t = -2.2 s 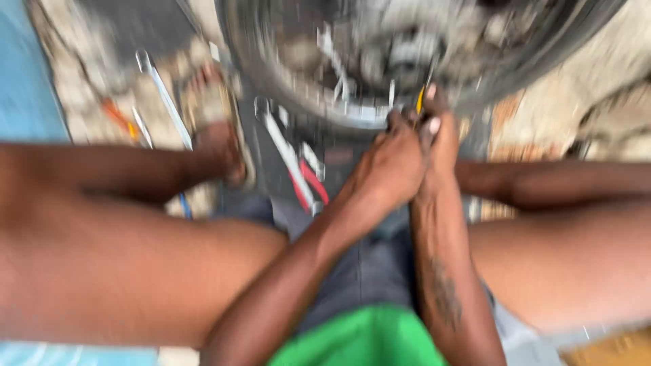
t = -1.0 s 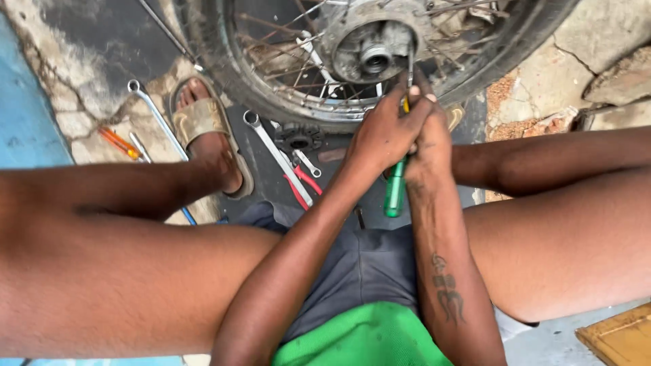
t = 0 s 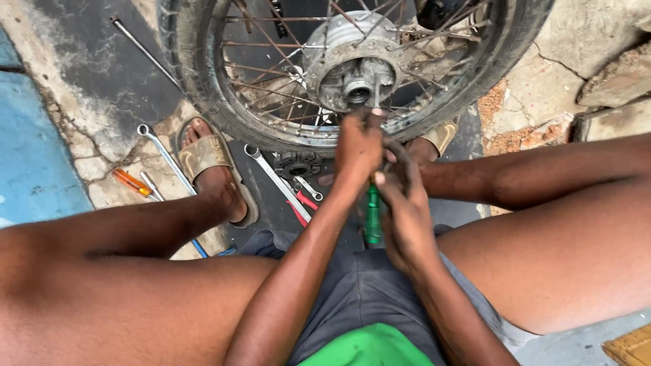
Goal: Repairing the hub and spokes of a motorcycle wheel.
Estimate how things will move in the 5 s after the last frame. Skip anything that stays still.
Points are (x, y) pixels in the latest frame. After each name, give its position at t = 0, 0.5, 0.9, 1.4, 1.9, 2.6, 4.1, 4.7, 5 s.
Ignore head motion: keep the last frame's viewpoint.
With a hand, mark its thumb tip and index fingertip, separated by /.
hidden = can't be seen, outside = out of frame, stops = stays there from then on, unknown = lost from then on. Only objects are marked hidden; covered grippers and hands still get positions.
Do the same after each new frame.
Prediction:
green-handled screwdriver with yellow sleeve: (375, 168) (392, 158) (417, 188) (401, 164) (399, 157) (387, 145) (368, 159) (364, 153) (361, 151)
left hand: (382, 113)/(389, 115) (387, 106)/(391, 125) (399, 116)/(405, 113) (384, 102)/(396, 115) (383, 86)/(400, 104) (385, 101)/(390, 113) (362, 105)/(374, 113) (374, 106)/(373, 121) (364, 106)/(365, 116)
right hand: (385, 175)/(393, 145) (390, 191)/(398, 173) (417, 210)/(422, 177) (405, 186)/(407, 163) (403, 184)/(408, 162) (380, 186)/(389, 160) (376, 177)/(362, 165) (370, 190)/(372, 175) (375, 191)/(373, 176)

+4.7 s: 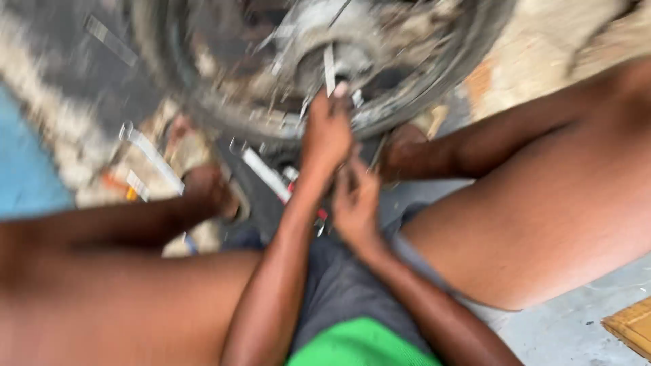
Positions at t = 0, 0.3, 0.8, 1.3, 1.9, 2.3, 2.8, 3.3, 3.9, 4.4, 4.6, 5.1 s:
green-handled screwdriver with yellow sleeve: (338, 137) (333, 135) (327, 151) (327, 149) (331, 149) (338, 143) (336, 144) (327, 160) (303, 136) (298, 133) stops
left hand: (344, 89)/(347, 105) (334, 90)/(338, 100) (316, 108)/(328, 127) (321, 101)/(332, 110) (322, 95)/(331, 98) (333, 83)/(348, 87) (335, 89)/(343, 94) (328, 100)/(338, 106) (319, 78)/(327, 88) (317, 90)/(318, 95) (312, 87)/(318, 91) (312, 87)/(320, 102)
right hand: (344, 172)/(346, 158) (347, 172)/(344, 158) (342, 169)/(326, 150) (341, 171)/(331, 153) (343, 159)/(327, 148) (347, 155)/(335, 139) (338, 165)/(332, 147) (332, 164)/(327, 143) (302, 142)/(295, 133) (303, 151)/(309, 132) (294, 149)/(295, 128) (302, 152)/(300, 133)

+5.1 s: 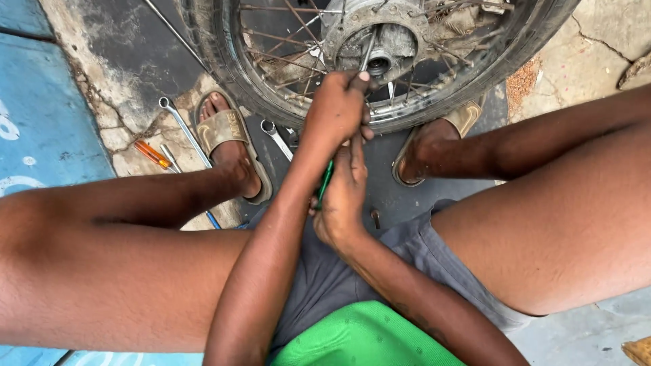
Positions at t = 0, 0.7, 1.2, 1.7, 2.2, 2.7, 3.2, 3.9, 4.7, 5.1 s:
green-handled screwdriver with yellow sleeve: (343, 122) (349, 128) (360, 134) (358, 124) (341, 134) (368, 126) (372, 133) (385, 139) (372, 124) (374, 126)
left hand: (365, 76)/(370, 92) (368, 77)/(376, 85) (379, 76)/(384, 85) (374, 68)/(374, 64) (355, 81)/(363, 84) (369, 76)/(373, 82) (372, 84)/(364, 88) (390, 93)/(383, 86) (393, 85)/(389, 89) (386, 82)/(381, 87)
right hand: (347, 141)/(345, 121) (353, 141)/(346, 122) (363, 143)/(358, 122) (348, 132)/(345, 110) (341, 149)/(341, 128) (375, 130)/(366, 145) (383, 141)/(370, 147) (395, 145)/(380, 139) (378, 144)/(358, 154) (381, 140)/(365, 155)

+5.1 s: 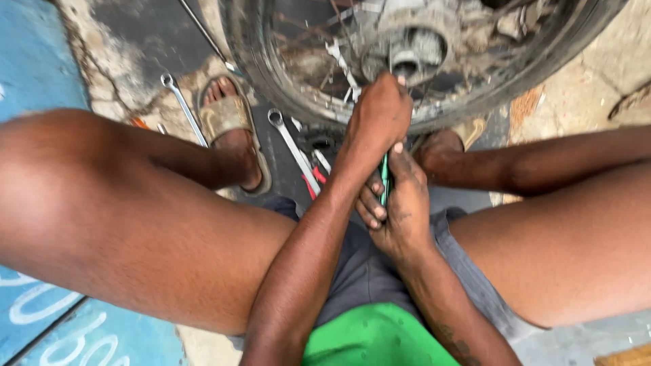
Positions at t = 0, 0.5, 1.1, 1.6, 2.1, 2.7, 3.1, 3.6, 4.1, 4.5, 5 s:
green-handled screwdriver with yellow sleeve: (389, 130) (387, 130) (372, 133) (374, 131) (379, 129) (378, 133) (381, 127) (384, 126) (378, 127) (370, 133) (373, 137)
left hand: (402, 87)/(395, 92) (405, 92)/(397, 90) (390, 96)/(378, 87) (397, 102)/(384, 91) (394, 78)/(389, 92) (393, 92)/(389, 92) (402, 92)/(390, 90) (405, 88)/(403, 82) (399, 83)/(391, 92) (386, 82)/(388, 103) (385, 75)/(392, 97)
right hand: (399, 144)/(381, 157) (399, 144)/(382, 155) (381, 152)/(359, 163) (375, 149)/(361, 159) (380, 151)/(363, 153) (378, 152)/(361, 153) (383, 148)/(363, 163) (387, 147)/(367, 149) (380, 145)/(363, 154) (377, 141)/(361, 151) (378, 148)/(362, 143)

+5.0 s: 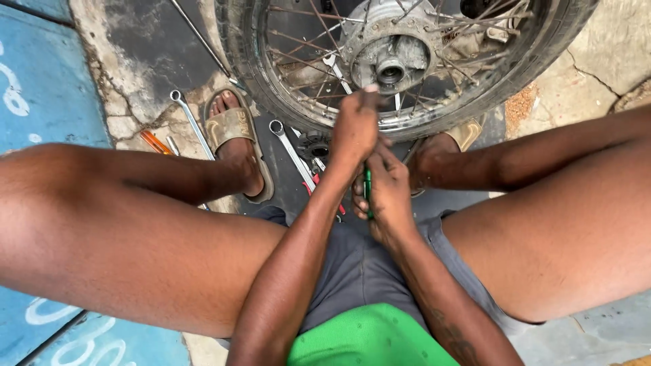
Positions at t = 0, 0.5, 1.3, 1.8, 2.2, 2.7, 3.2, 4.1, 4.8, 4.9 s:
green-handled screwdriver with yellow sleeve: (367, 142) (365, 131) (372, 125) (379, 131) (384, 130) (386, 131) (380, 132) (369, 119) stops
left hand: (376, 83)/(384, 103) (376, 73)/(385, 96) (389, 70)/(394, 106) (401, 89)/(399, 113) (409, 98)/(407, 114) (396, 90)/(397, 91) (383, 98)/(378, 87) (380, 86)/(377, 89) stops
right hand: (372, 152)/(357, 148) (367, 142)/(351, 139) (371, 141)/(354, 147) (374, 149)/(359, 158) (372, 151)/(356, 164) (383, 140)/(360, 162) (369, 150)/(359, 153) (348, 132)/(344, 139) (344, 132)/(340, 132) (344, 138)/(341, 136)

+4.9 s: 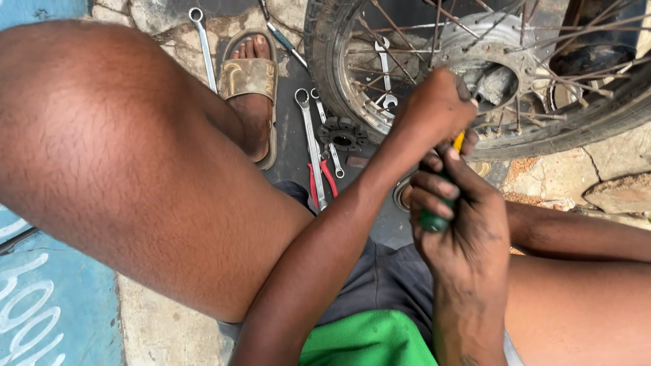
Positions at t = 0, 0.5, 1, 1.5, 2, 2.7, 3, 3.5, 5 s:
green-handled screwdriver with yellow sleeve: (460, 138) (468, 186) (434, 186) (498, 192) (540, 222) hidden hidden hidden hidden
spoked motorcycle wheel with tyre: (488, 56) (488, 56) (488, 56) (488, 56) (488, 56) (471, 54) (469, 66) (433, 83) (388, 95)
left hand: (470, 111)/(464, 117) (483, 159)/(474, 160) (447, 139)/(437, 132) (418, 87)/(409, 85) (444, 35)/(433, 35) outside outside (247, 3)/(254, 6) (298, 22)/(319, 33)
right hand: (453, 154)/(448, 150) (470, 195)/(462, 195) (432, 199)/(424, 210) (483, 180)/(470, 189) (489, 213)/(479, 211) outside outside outside/(611, 79) (409, 168)/(430, 140)

